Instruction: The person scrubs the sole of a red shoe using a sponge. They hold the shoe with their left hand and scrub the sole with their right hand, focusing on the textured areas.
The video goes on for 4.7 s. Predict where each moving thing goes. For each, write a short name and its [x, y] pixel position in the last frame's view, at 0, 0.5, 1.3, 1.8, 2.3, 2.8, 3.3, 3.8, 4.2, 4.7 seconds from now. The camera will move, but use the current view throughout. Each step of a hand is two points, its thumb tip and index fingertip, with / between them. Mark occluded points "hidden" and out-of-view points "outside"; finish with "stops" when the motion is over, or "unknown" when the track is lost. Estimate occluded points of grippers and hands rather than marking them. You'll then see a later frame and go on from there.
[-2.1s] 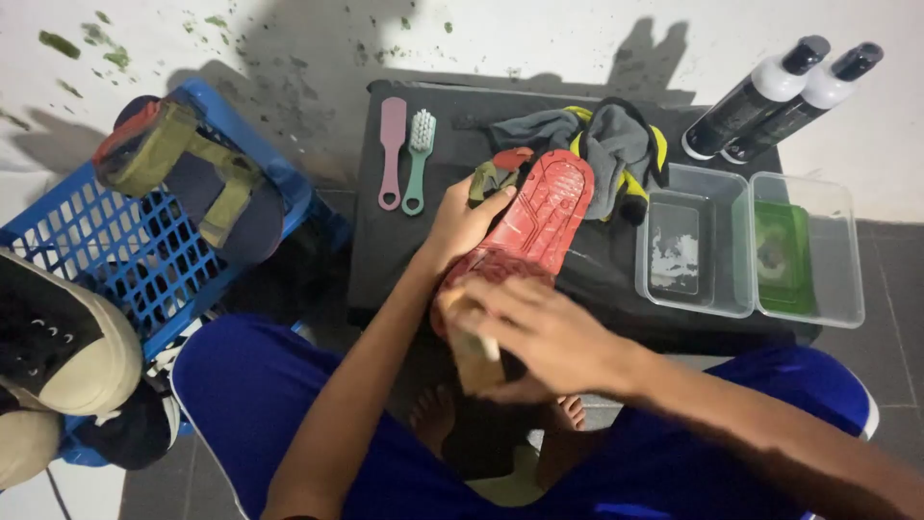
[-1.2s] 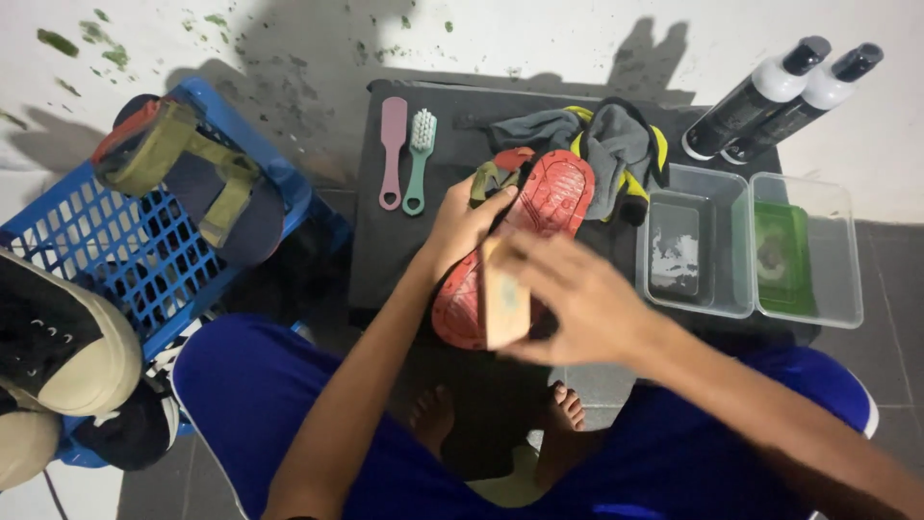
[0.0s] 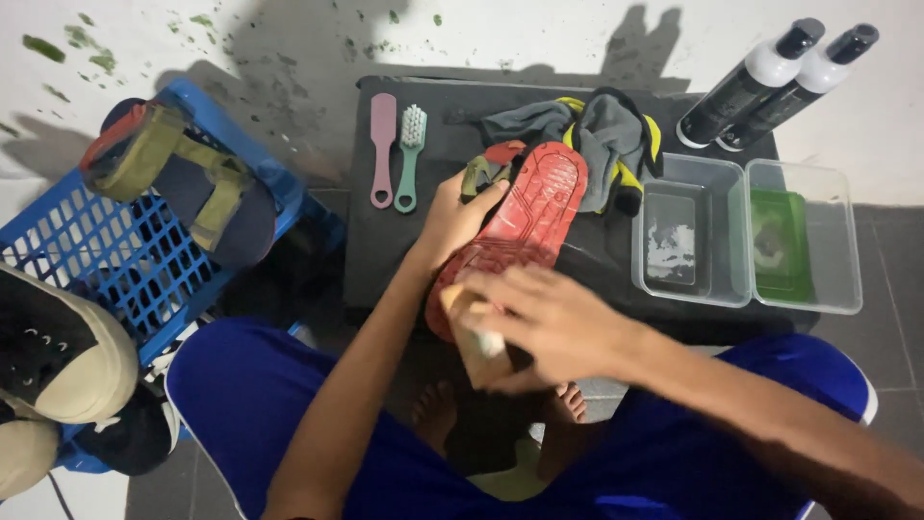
wooden scrub brush: [478, 337] [487, 312] [460, 350] [461, 352] [469, 340] [481, 317] [487, 306] [496, 295] [481, 338] [491, 306]
right hand: [483, 380]/[466, 314] [487, 360]/[475, 287] [465, 396]/[453, 328] [466, 399]/[449, 330] [474, 386]/[457, 316] [478, 369]/[465, 294] [480, 354]/[473, 280] [489, 341]/[486, 266] [477, 381]/[470, 307] [478, 361]/[478, 276]

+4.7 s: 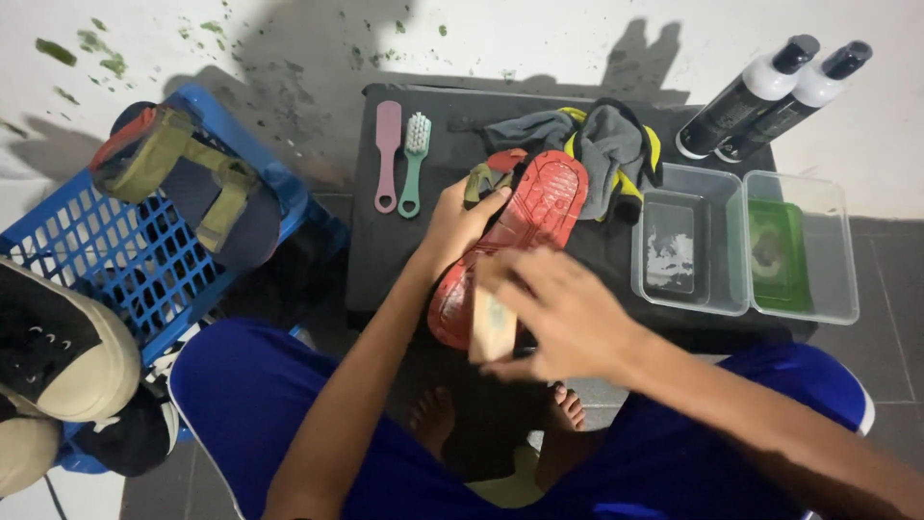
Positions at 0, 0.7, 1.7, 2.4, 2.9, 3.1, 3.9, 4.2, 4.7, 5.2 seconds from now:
wooden scrub brush: [494, 309] [522, 253] [515, 311] [500, 357] [508, 329] [540, 266] [522, 289] [517, 294] [520, 303] [514, 301]
right hand: [480, 363]/[481, 279] [503, 301]/[527, 221] [504, 356]/[500, 278] [503, 404]/[485, 313] [500, 376]/[499, 284] [522, 325]/[540, 230] [508, 338]/[518, 239] [500, 345]/[515, 246] [505, 355]/[517, 254] [491, 356]/[519, 266]

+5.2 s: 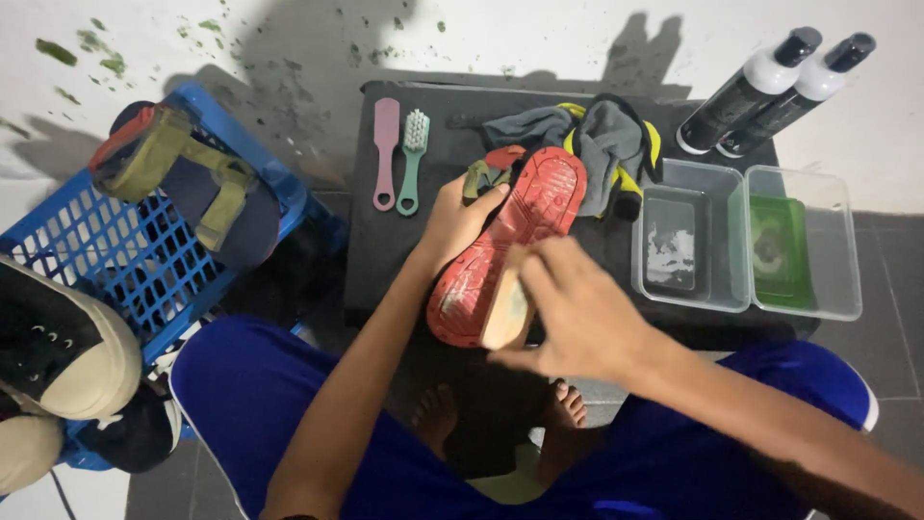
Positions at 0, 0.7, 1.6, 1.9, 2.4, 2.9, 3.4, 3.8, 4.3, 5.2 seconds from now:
red-soled sandal: [507, 243] [503, 251] [504, 253] [505, 251] [500, 256] stops
wooden scrub brush: [510, 300] [527, 272] [535, 265] [559, 229] [560, 232] [558, 242] [547, 244] [534, 249] [535, 252] [537, 240]
left hand: [509, 193]/[502, 185] [507, 193]/[502, 187] [510, 194]/[503, 187] [510, 194]/[505, 185] [507, 197]/[503, 188] [517, 196]/[506, 204] stops
right hand: [488, 355]/[514, 265] [514, 332]/[537, 242] [527, 320]/[539, 239] [549, 287]/[566, 207] [549, 288]/[567, 211] [547, 297]/[565, 215] [539, 299]/[546, 210] [526, 304]/[533, 216] [528, 313]/[528, 223] [522, 298]/[534, 212]

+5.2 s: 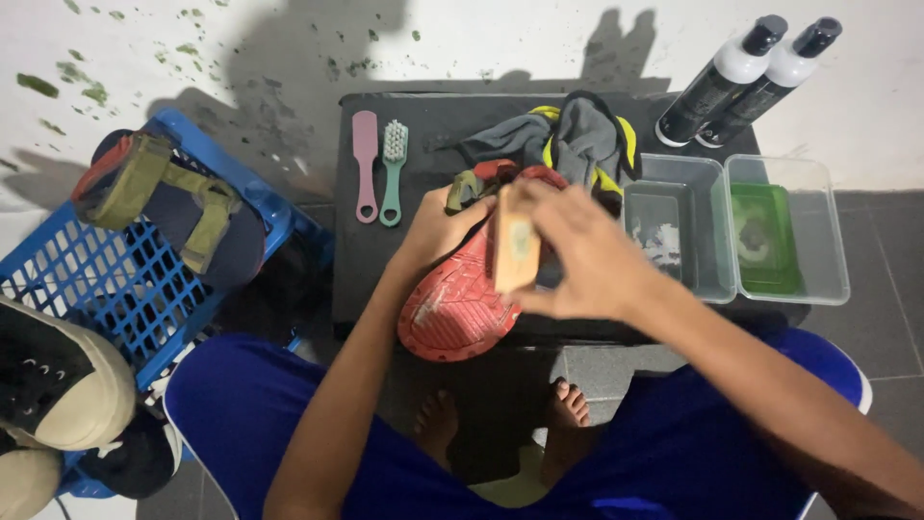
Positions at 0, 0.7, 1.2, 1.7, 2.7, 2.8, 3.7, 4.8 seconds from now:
wooden scrub brush: [515, 240] [505, 248] [508, 243] [498, 270] [504, 265] [524, 230] [508, 260] [540, 219]
right hand: [504, 297]/[510, 212] [501, 305]/[498, 216] [498, 300]/[500, 206] [496, 329]/[490, 239] [502, 319]/[498, 228] [517, 290]/[518, 199] [506, 319]/[500, 230] [532, 271]/[542, 191]

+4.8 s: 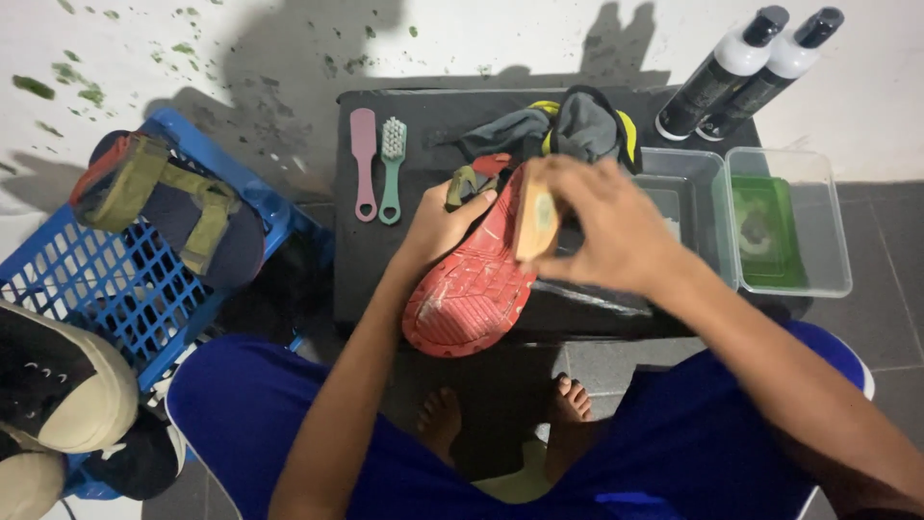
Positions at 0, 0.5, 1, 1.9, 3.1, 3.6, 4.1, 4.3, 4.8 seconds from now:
wooden scrub brush: [537, 214] [543, 221] [534, 243] [490, 310] [523, 213] [533, 191] [544, 181] [513, 235] [510, 234]
right hand: [529, 266]/[538, 186] [530, 273]/[552, 188] [522, 300]/[542, 202] [482, 371]/[482, 261] [515, 268]/[537, 191] [515, 249]/[540, 170] [522, 230]/[554, 155] [490, 295]/[509, 204] [492, 291]/[506, 202]

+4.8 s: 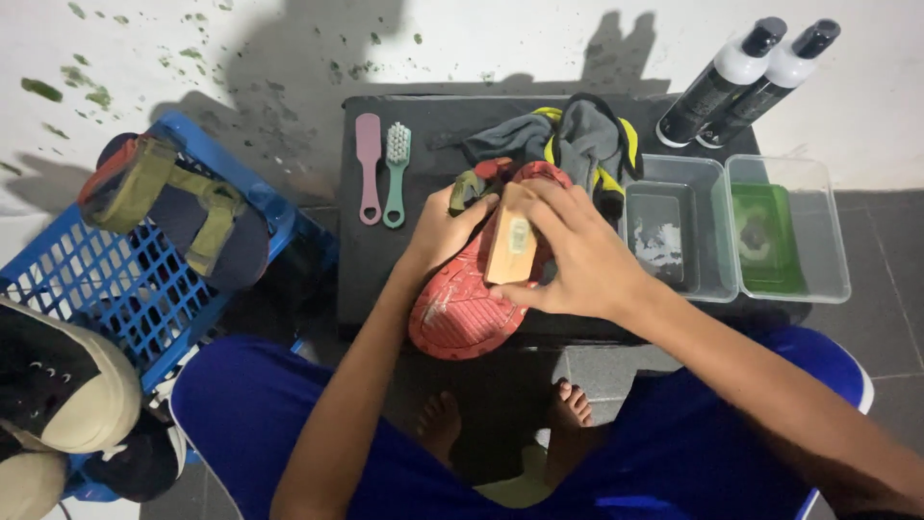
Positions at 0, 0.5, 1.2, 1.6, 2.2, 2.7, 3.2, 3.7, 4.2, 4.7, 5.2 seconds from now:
wooden scrub brush: [513, 235] [511, 232] [551, 184] [541, 207] [544, 208] [542, 222] [551, 232] [556, 216] [554, 205] [546, 189] [541, 192]
right hand: [495, 291]/[509, 204] [497, 287]/[511, 204] [525, 227]/[566, 159] [520, 257]/[546, 181] [523, 258]/[552, 180] [528, 276]/[548, 191] [528, 290]/[562, 193] [533, 273]/[564, 185] [537, 259]/[563, 180] [531, 242]/[551, 162] [523, 245]/[547, 159]

